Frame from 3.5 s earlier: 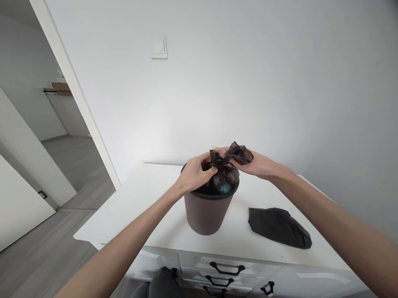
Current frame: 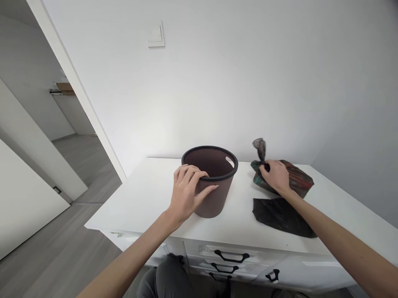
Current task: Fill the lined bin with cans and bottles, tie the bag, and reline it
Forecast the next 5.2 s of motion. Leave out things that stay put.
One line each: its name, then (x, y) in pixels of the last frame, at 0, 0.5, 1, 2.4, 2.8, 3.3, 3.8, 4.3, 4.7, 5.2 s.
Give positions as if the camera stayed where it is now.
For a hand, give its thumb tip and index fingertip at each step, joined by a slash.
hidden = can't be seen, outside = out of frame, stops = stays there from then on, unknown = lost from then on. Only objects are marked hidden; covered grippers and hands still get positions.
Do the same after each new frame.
spare black bin liner: (280, 217) (280, 217) (281, 213) (251, 224) (245, 232) (241, 259) outside outside hidden hidden
left hand: (214, 185)/(208, 178) (198, 190)/(192, 173) (176, 201)/(171, 193) (178, 204)/(173, 196) (178, 205)/(173, 196) (181, 217)/(180, 205) (209, 257)/(198, 271) (194, 256)/(187, 271) (175, 240)/(179, 227) (186, 234)/(179, 209)

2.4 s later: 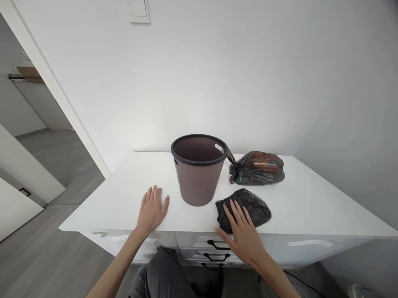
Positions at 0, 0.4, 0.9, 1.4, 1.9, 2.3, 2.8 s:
spare black bin liner: (245, 209) (239, 217) (236, 236) outside outside outside hidden
left hand: (168, 198)/(162, 190) (167, 199)/(162, 191) (172, 210)/(170, 199) (202, 247)/(190, 264) (185, 248)/(179, 265) (164, 233)/(169, 220) (177, 226)/(169, 200)
right hand: (219, 230)/(224, 205) (214, 240)/(217, 212) (228, 245)/(215, 223) (246, 233)/(236, 213) (230, 250)/(235, 223) (263, 237)/(254, 235) (286, 247)/(270, 238)

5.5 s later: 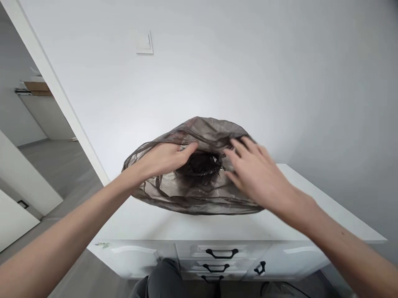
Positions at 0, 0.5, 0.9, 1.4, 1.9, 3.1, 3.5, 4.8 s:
mauve plastic waste bin: (199, 178) (199, 178) (199, 178) (199, 178) (199, 178) (199, 178) (199, 178) (287, 206)
spare black bin liner: (198, 167) (214, 159) (197, 165) (198, 169) (196, 173) hidden (191, 178) (295, 188)
left hand: (198, 145)/(184, 158) (202, 118)/(202, 127) (197, 138)/(198, 130) (175, 138)/(188, 151) (166, 184)/(167, 176) (158, 206)/(157, 197) stops
right hand: (224, 172)/(217, 152) (206, 165)/(202, 160) unknown

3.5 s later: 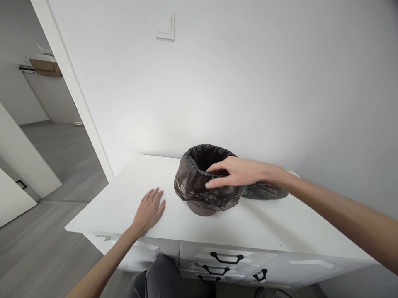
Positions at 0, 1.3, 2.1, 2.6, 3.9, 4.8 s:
mauve plastic waste bin: (207, 192) (304, 214) (308, 213) stops
spare black bin liner: (208, 176) (318, 199) (325, 204) stops
right hand: (207, 180)/(205, 177) (325, 208)/(322, 195) (239, 213)/(236, 211) (240, 214)/(237, 212) (241, 214)/(239, 212) (242, 203)/(241, 194)

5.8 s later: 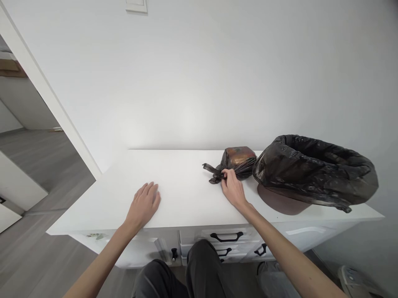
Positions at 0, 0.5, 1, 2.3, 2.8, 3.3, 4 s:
filled translucent black trash bag: (236, 163) (203, 179) (202, 181) (204, 179) (207, 180) (207, 180) (202, 191)
left hand: (158, 194)/(159, 186) (184, 199)/(192, 189) (182, 195)/(183, 195) (165, 188)/(165, 183) (164, 185)/(162, 184) (161, 194)/(150, 183) (191, 206)/(189, 198)
right hand: (226, 180)/(223, 173) (201, 204)/(196, 197) (212, 204)/(206, 197) (219, 193)/(223, 193) (229, 188)/(230, 186) (231, 197)/(240, 202) (233, 200)/(240, 203)

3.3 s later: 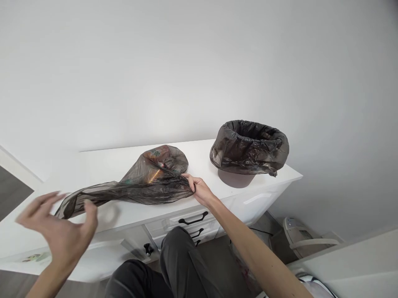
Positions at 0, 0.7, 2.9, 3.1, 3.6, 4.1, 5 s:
filled translucent black trash bag: (155, 176) (150, 187) (149, 194) (148, 193) (149, 192) (155, 189) (144, 198)
orange soda can: hidden hidden (154, 182) (154, 182) (154, 182) (153, 188) (17, 235)
left hand: (99, 200)/(82, 191) (146, 205)/(147, 198) unknown

